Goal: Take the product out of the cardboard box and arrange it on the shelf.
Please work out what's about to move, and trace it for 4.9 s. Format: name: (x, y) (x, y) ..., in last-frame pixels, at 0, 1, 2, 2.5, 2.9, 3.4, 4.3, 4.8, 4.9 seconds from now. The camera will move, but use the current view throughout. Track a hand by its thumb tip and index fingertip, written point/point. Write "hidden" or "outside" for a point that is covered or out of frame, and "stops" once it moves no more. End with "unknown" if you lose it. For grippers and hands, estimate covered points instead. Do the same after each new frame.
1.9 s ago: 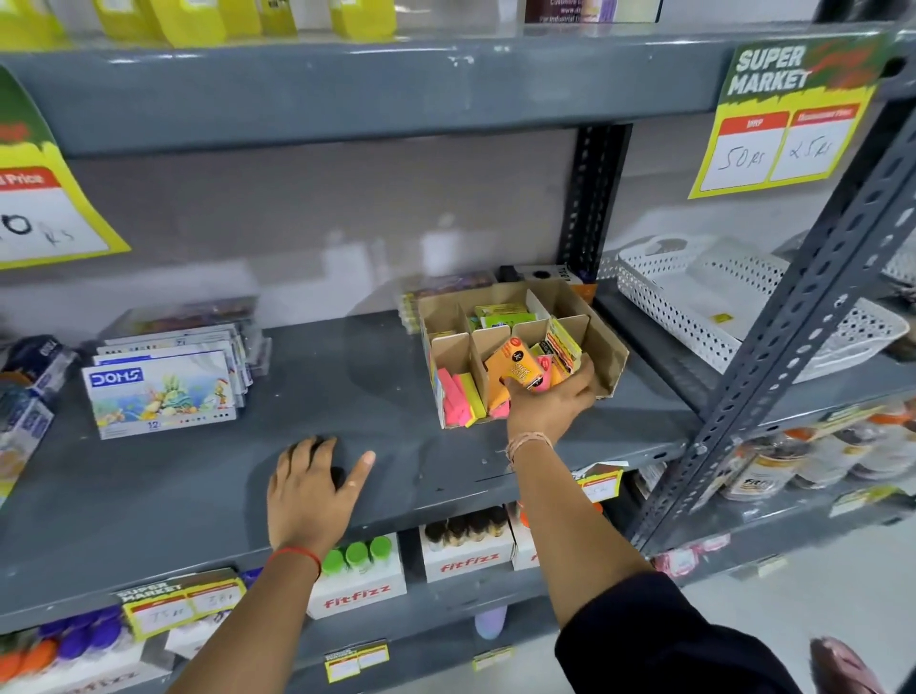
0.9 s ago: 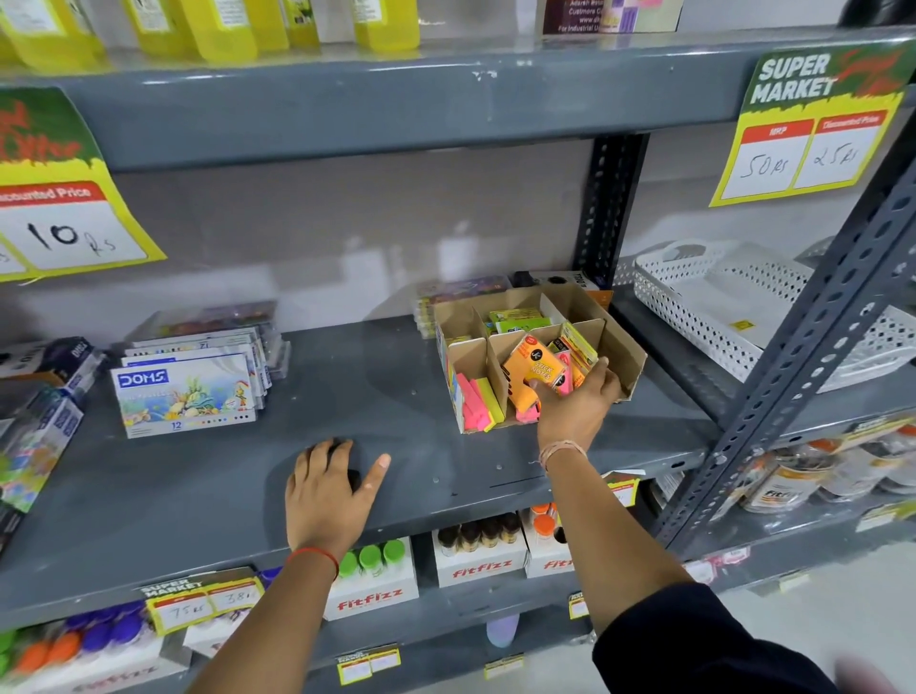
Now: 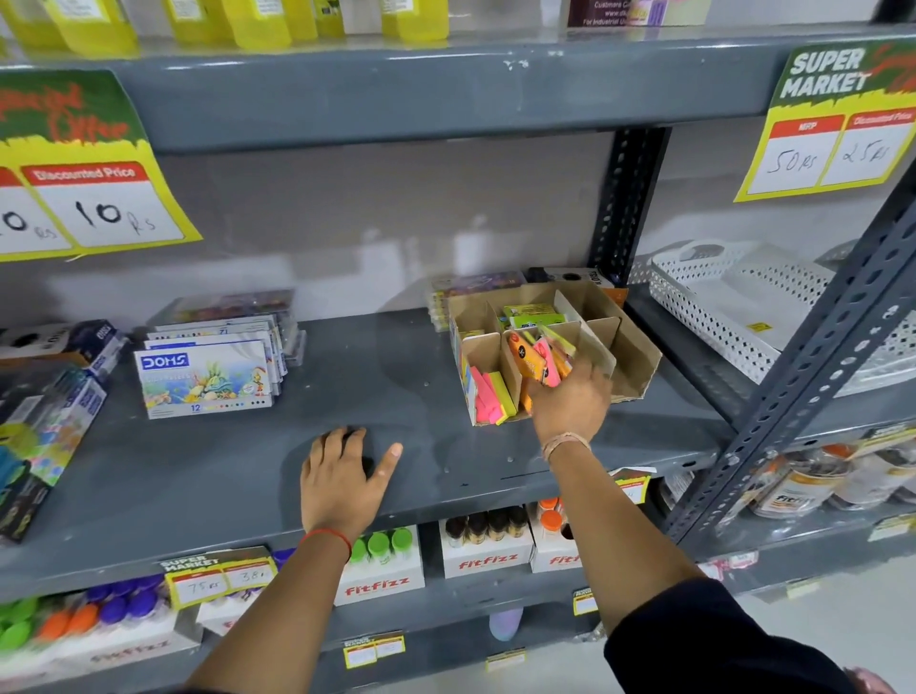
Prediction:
orange sticky note pack: (527, 358) (374, 377) (348, 366) (288, 406) (288, 414) stops
pink sticky note pack: (548, 363) (424, 372) (415, 381) (415, 381) (404, 380) (312, 429) (320, 470) (332, 467) (332, 467)
yellow JK sticky note pack: hidden hidden (321, 400) (321, 400) (321, 400) (321, 400) (321, 400) (349, 405) (350, 403)
left hand: (393, 446)/(361, 429) (338, 445)/(321, 414) (299, 457)/(286, 424) (293, 457)/(285, 428) (292, 458)/(285, 427) (278, 461)/(274, 430) stops
right hand: (532, 375)/(574, 359) (397, 368)/(420, 349) (376, 391)/(371, 349) (320, 433)/(318, 394) (392, 407)/(388, 349) (321, 468)/(314, 410) (320, 507)/(316, 452) (389, 422)/(377, 381) (391, 417)/(379, 378)

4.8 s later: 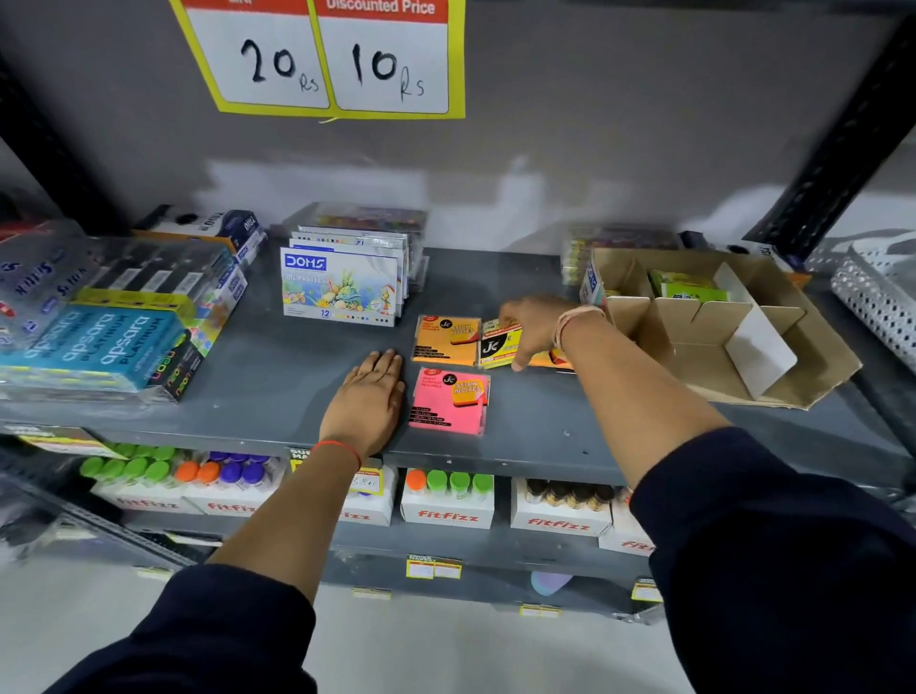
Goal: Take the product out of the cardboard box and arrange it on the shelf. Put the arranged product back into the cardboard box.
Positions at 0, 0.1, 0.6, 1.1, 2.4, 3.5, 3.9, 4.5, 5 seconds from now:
yellow JK sticky note pack: (502, 345) (502, 343) (535, 402) (524, 417) (524, 417) (524, 417) (524, 417) (524, 417) hidden
orange sticky note pack: (551, 359) (551, 359) (551, 359) (546, 339) (443, 340) stops
pink sticky note pack with yellow JK label: hidden hidden hidden hidden (554, 334) (440, 397) (452, 398) stops
yellow JK sticky note pack: hidden hidden hidden hidden hidden (544, 338) (528, 339) (525, 398) (523, 413)
right hand: (511, 369)/(502, 324) (514, 364)/(504, 321) (530, 425)/(522, 387) (562, 376)/(543, 316) (445, 366)/(437, 336) (442, 438)/(429, 375) (551, 376)/(523, 323) (522, 426)/(505, 369) (531, 445)/(516, 382)

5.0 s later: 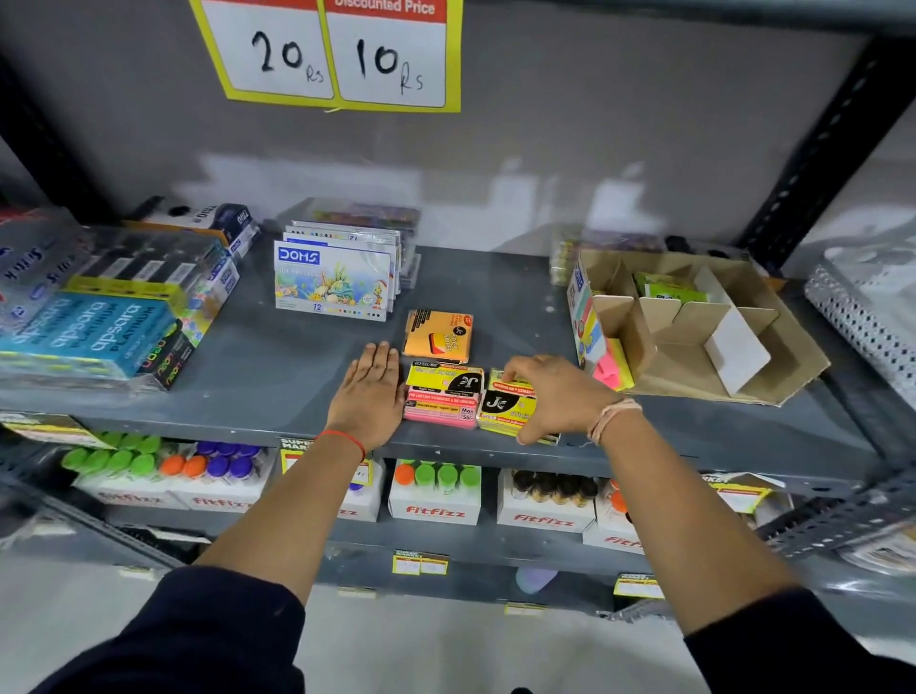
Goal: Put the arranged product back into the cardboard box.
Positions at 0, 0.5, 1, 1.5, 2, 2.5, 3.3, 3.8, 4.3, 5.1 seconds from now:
pink sticky note pack with yellow JK label: (444, 392) (444, 392) (444, 392) (444, 392) (444, 392) (446, 400) (675, 337) (672, 341) (668, 358) (668, 358)
yellow JK sticky note pack: (510, 405) (567, 324) (668, 357) (665, 363) (674, 380) stops
left hand: (401, 380)/(391, 342) (398, 380)/(395, 354) (396, 381)/(394, 354) (396, 380)/(395, 352) (398, 380)/(396, 354) (397, 380)/(394, 354) (516, 398)/(509, 366) (510, 397)/(501, 366) (447, 397)/(434, 368) (448, 400)/(438, 369)
right hand: (517, 437)/(503, 376) (553, 349)/(581, 304) (642, 358)/(675, 358) (676, 361)/(672, 371) (449, 401)/(457, 336) (451, 436)/(457, 387) (647, 348)/(690, 349) (673, 337)/(708, 308) (458, 355)/(464, 278) (452, 356)/(457, 300)

